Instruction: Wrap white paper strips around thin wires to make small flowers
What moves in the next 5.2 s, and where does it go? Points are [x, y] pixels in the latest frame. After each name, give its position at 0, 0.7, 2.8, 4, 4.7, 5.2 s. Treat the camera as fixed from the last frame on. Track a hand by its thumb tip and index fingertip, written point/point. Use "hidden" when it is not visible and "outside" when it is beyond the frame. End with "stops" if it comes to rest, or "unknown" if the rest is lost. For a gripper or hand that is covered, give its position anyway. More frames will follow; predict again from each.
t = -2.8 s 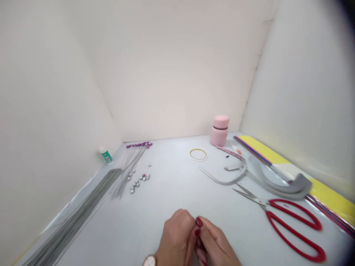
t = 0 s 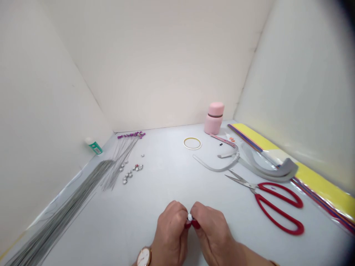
small white folded paper star: [190, 217] [186, 206] [184, 210] [182, 206] stops
left hand: [185, 218]/[192, 228] [183, 208]/[187, 215] [183, 215]/[182, 209] [178, 209]/[186, 205] [179, 209]/[186, 208] [180, 209]/[183, 211]
right hand: [196, 219]/[196, 234] [193, 208]/[190, 214] [189, 208]/[185, 211] [184, 207]/[186, 216] [186, 212]/[185, 220] [187, 209]/[185, 217]

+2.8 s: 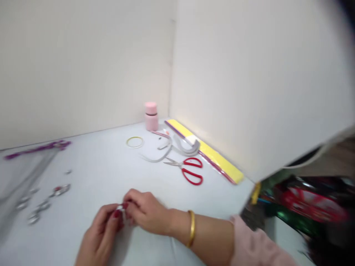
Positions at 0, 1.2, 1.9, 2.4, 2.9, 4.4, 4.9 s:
left hand: [120, 215]/[121, 209] [115, 212]/[124, 204] [117, 211]/[125, 206] [117, 211]/[121, 211] [117, 214]/[124, 213] [121, 216]/[126, 219] [117, 212]/[124, 211]
right hand: [126, 205]/[122, 209] [121, 206]/[125, 214] [125, 209]/[125, 218] [124, 207]/[124, 215] [123, 206]/[124, 219] [123, 208]/[127, 219] [124, 199]/[125, 213]

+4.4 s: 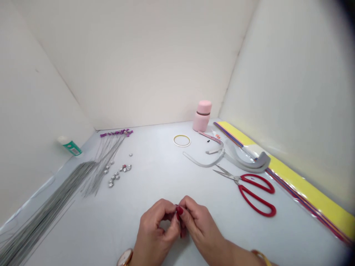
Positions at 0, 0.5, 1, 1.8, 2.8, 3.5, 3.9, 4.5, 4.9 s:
small white folded paper star: [177, 212] [178, 204] [176, 204] [177, 208] [178, 205] [177, 203] [176, 200] [177, 205] [177, 205]
left hand: [177, 215]/[181, 220] [175, 210]/[181, 212] [173, 209]/[179, 201] [177, 213]/[180, 214] [171, 206]/[175, 213] [172, 210]/[179, 208] [173, 206]/[179, 207] [174, 208]/[180, 208] [175, 207]/[180, 211]
right hand: [180, 208]/[182, 221] [182, 200]/[181, 214] [181, 202]/[179, 211] [179, 210]/[176, 218] [180, 201]/[181, 210] [182, 208]/[177, 210] [182, 205]/[176, 208] [179, 201]/[178, 213] [179, 202]/[178, 214]

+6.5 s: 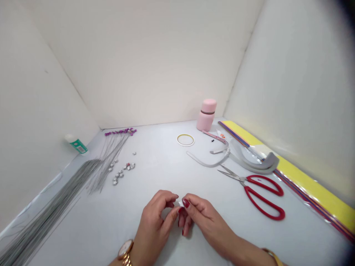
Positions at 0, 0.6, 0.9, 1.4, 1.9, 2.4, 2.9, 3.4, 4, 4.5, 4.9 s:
small white folded paper star: [181, 202] [183, 210] [183, 207] [182, 205] [182, 207] [182, 211] stops
left hand: [177, 206]/[180, 205] [178, 216]/[186, 219] [177, 212]/[185, 224] [181, 214]/[181, 215] [178, 211]/[179, 222] [176, 216]/[177, 229] [178, 216]/[179, 227] [179, 215]/[183, 226] [178, 214]/[181, 227] [180, 215]/[182, 223] [178, 219]/[183, 225]
right hand: [185, 198]/[182, 216] [185, 205]/[190, 224] [184, 201]/[188, 219] [186, 198]/[185, 215] [186, 205]/[186, 221] [186, 213]/[187, 228] [186, 213]/[188, 228] [187, 209]/[188, 227] [187, 209]/[189, 224] [186, 209]/[188, 220] [186, 213]/[188, 225]

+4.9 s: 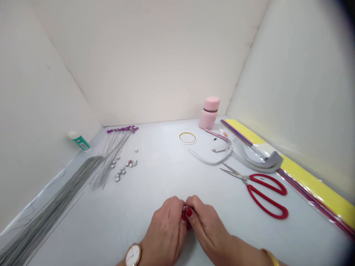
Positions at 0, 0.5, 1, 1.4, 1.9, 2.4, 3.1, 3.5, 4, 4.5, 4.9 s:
small white folded paper star: [185, 209] [186, 209] [187, 211] [183, 207] [183, 202] [183, 202] [182, 199] [181, 202] [181, 200] stops
left hand: [180, 216]/[185, 222] [183, 214]/[184, 222] [179, 213]/[181, 229] [179, 210]/[185, 221] [180, 207]/[183, 215] [178, 209]/[182, 219] [180, 199]/[184, 207] [178, 197]/[179, 212] [176, 200]/[181, 206] [178, 201]/[181, 205] [177, 206]/[183, 211]
right hand: [189, 210]/[190, 222] [193, 209]/[189, 217] [195, 215]/[193, 228] [192, 209]/[182, 199] [192, 205]/[183, 201] [192, 208]/[182, 205] [187, 203]/[179, 196] [186, 205]/[180, 206] [188, 203]/[180, 203] [188, 205]/[182, 204] [189, 205]/[179, 201]

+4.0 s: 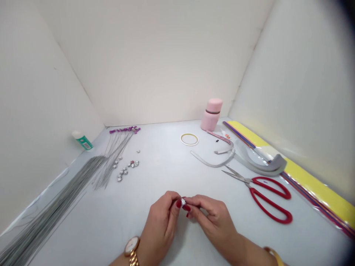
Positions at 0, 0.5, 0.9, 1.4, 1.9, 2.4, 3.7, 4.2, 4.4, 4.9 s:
small white folded paper star: [183, 202] [183, 201] [184, 201] [184, 204] [185, 203] [185, 202] [188, 212] [186, 208] stops
left hand: [178, 201]/[183, 208] [180, 203]/[183, 207] [179, 208]/[185, 213] [177, 211]/[182, 218] [180, 210]/[185, 217] [184, 208]/[187, 212] [184, 215]/[184, 229] [184, 213]/[189, 218] [185, 215]/[187, 224] [183, 214]/[186, 226]
right hand: [190, 205]/[182, 204] [190, 207]/[184, 205] [191, 207]/[181, 203] [193, 210]/[184, 215] [192, 208]/[183, 207] [192, 204]/[183, 204] [195, 214]/[194, 229] [194, 211]/[185, 211] [193, 214]/[188, 220] [194, 215]/[186, 220]

